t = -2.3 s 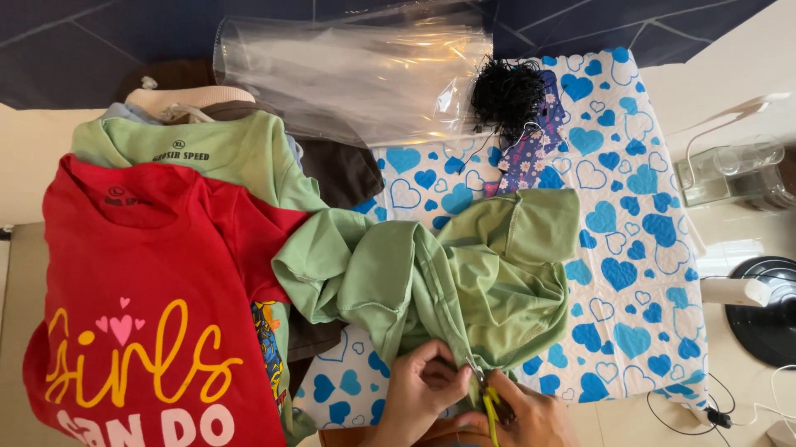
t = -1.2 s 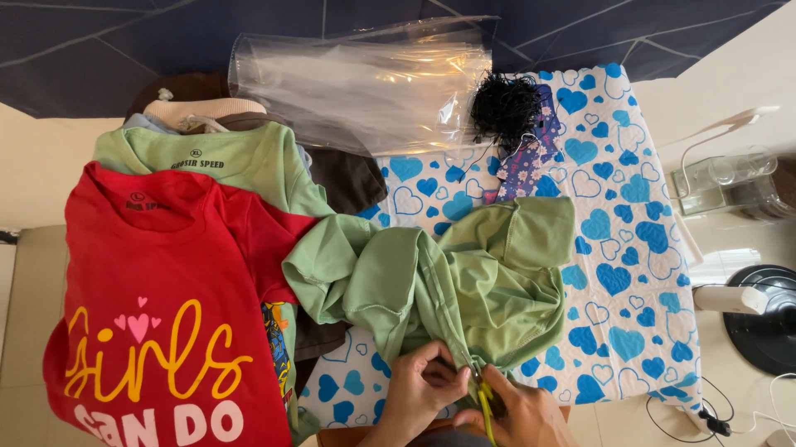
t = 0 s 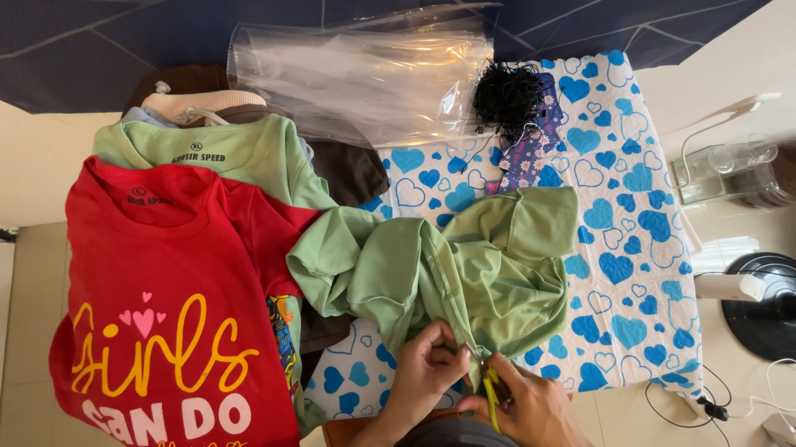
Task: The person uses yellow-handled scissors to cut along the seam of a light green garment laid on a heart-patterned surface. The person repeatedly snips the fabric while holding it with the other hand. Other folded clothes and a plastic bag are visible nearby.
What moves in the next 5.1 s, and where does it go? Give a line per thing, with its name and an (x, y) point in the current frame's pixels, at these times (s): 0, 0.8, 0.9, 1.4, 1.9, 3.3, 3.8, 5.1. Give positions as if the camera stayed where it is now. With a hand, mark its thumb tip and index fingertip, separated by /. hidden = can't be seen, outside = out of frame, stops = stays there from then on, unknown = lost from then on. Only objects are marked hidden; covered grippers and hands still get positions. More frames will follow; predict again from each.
yellow-handled scissors: (488, 385) (485, 379) (485, 379) (486, 378) (483, 372) (535, 350) (499, 356) (512, 353)
left hand: (470, 347)/(456, 357) (473, 349)/(459, 361) (474, 350)/(460, 362) (468, 341)/(458, 352) (469, 340)/(476, 339) (420, 330)/(414, 346) (425, 334)/(424, 334) (389, 215)/(391, 223)
right hand: (459, 404)/(489, 376) (460, 394)/(486, 370) (460, 394)/(485, 367) (461, 393)/(484, 372) (457, 392)/(484, 368) (506, 356)/(517, 341) (498, 362)/(494, 343) (476, 351)/(501, 347)

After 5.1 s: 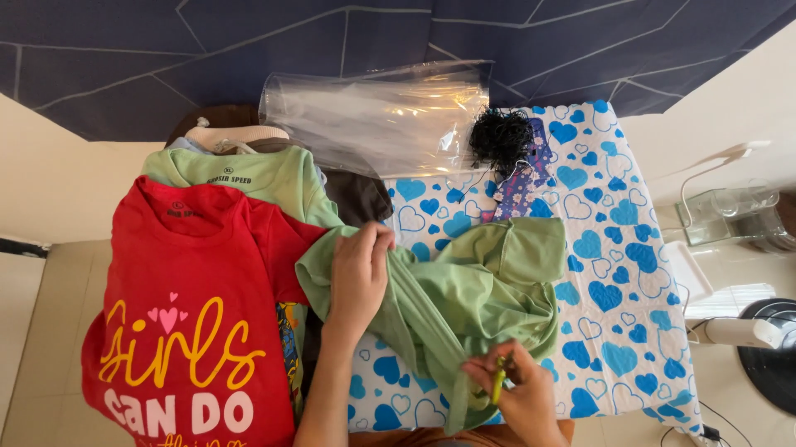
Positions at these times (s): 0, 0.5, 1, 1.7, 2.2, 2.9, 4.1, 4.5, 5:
yellow-handled scissors: (500, 374) (493, 370) (484, 337) (502, 328) (486, 396) stops
left hand: (388, 236)/(390, 243) (450, 336)/(440, 356) (451, 363)/(430, 348) (463, 357)/(458, 358) (460, 353)/(453, 350) (464, 363)/(456, 353) (471, 364)/(462, 358) (473, 363)/(465, 355) (473, 367)/(464, 349)
right hand: (466, 371)/(490, 367) (465, 362)/(484, 359) (453, 339)/(470, 327) (469, 333)/(486, 324) (466, 419)/(484, 381) (466, 415)/(482, 380) (459, 416)/(483, 378) (462, 413)/(484, 379) (462, 418)/(487, 385)

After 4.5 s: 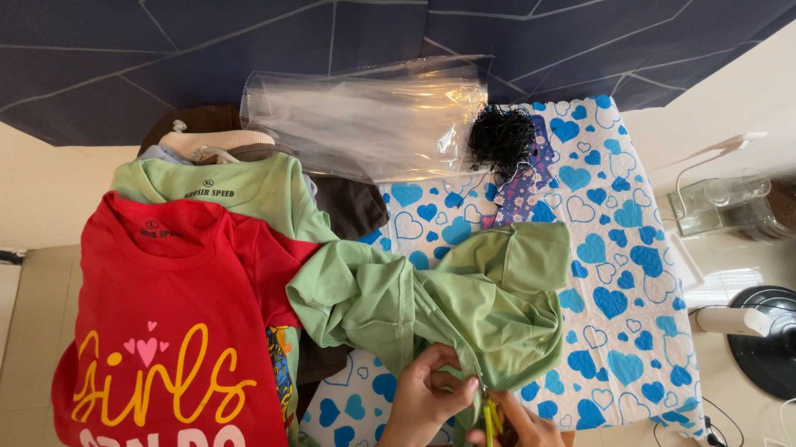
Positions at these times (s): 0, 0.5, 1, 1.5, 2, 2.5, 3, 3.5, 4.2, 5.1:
yellow-handled scissors: (488, 410) (488, 412) (489, 410) (492, 409) (490, 406) (489, 405) (493, 411) (507, 369) (498, 411) (492, 404)
left hand: (476, 379)/(466, 368) (476, 383)/(465, 363) (474, 379)/(464, 361) (471, 371)/(468, 372) (472, 373)/(461, 375) (471, 372)/(464, 375) (466, 365)/(460, 369) (465, 366)/(455, 372) stops
right hand: (464, 426)/(486, 389) (465, 432)/(489, 395) (469, 426)/(490, 393) (468, 432)/(493, 395) (469, 420)/(494, 394) (469, 423)/(494, 393) (472, 421)/(484, 408) (475, 369)/(494, 357) (470, 421)/(504, 416) (472, 409)/(502, 413)

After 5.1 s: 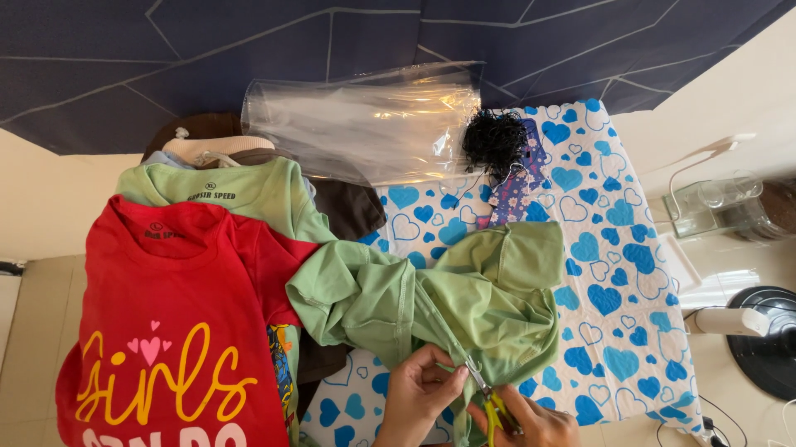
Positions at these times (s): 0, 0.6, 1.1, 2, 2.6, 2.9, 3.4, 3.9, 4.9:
yellow-handled scissors: (490, 400) (490, 405) (490, 403) (488, 401) (490, 408) (524, 406) (505, 370) (507, 372) (496, 408)
left hand: (464, 368)/(454, 374) (469, 372)/(454, 376) (475, 378)/(461, 381) (476, 383)/(464, 385) (468, 363)/(461, 369) (462, 363)/(454, 369) (460, 363)/(454, 372) (465, 366)/(455, 371) (468, 371)/(457, 374)
right hand: (470, 405)/(500, 409) (471, 417)/(488, 388) (467, 421)/(499, 411) (463, 426)/(496, 405) (468, 424)/(499, 423) (503, 415)/(511, 425) (475, 363)/(490, 359) (481, 372)/(503, 370) (472, 428)/(502, 416)

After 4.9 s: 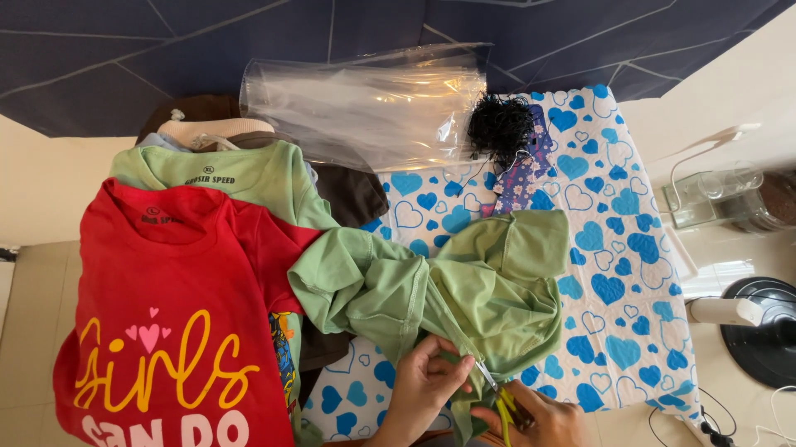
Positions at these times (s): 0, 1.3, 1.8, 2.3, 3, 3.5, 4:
left hand: (472, 358)/(460, 362) (478, 366)/(467, 366) (475, 367)/(468, 367) (477, 370)/(465, 369) (475, 370)/(465, 372) (477, 375)/(465, 380) (477, 381)/(458, 384)

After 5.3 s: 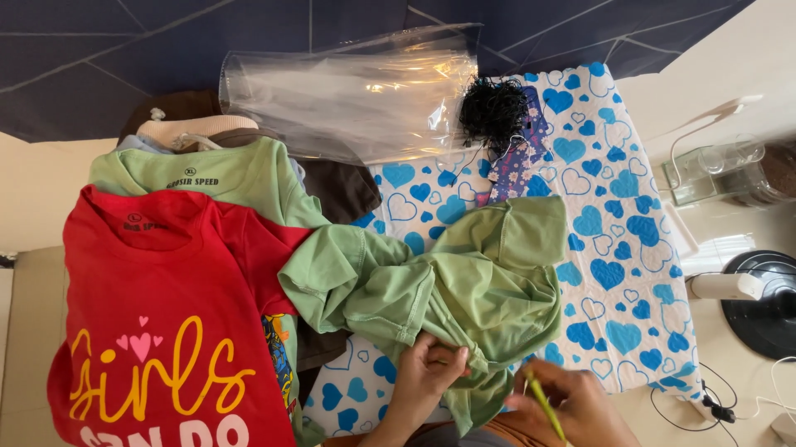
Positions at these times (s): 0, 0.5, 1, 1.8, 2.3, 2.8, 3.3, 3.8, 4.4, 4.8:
yellow-handled scissors: (537, 391) (516, 343) (537, 340) (530, 354) (531, 350) (554, 341) (602, 354) (505, 394) stops
left hand: (467, 352)/(465, 347) (455, 351)/(452, 341) (480, 379)/(459, 369) (449, 327)/(458, 313) (471, 331)/(477, 323) (477, 339)/(475, 319) (480, 341)/(473, 318) (485, 352)/(477, 345) (483, 358)/(478, 338) (482, 358)/(479, 348)
right hand: (504, 399)/(518, 393) (480, 356)/(497, 345) (495, 348)/(513, 337) (488, 350)/(508, 346) (491, 346)/(506, 338) (510, 343)/(526, 334) (571, 370)/(574, 356) (476, 427)/(511, 404) (473, 417)/(497, 387) (476, 415)/(496, 401)

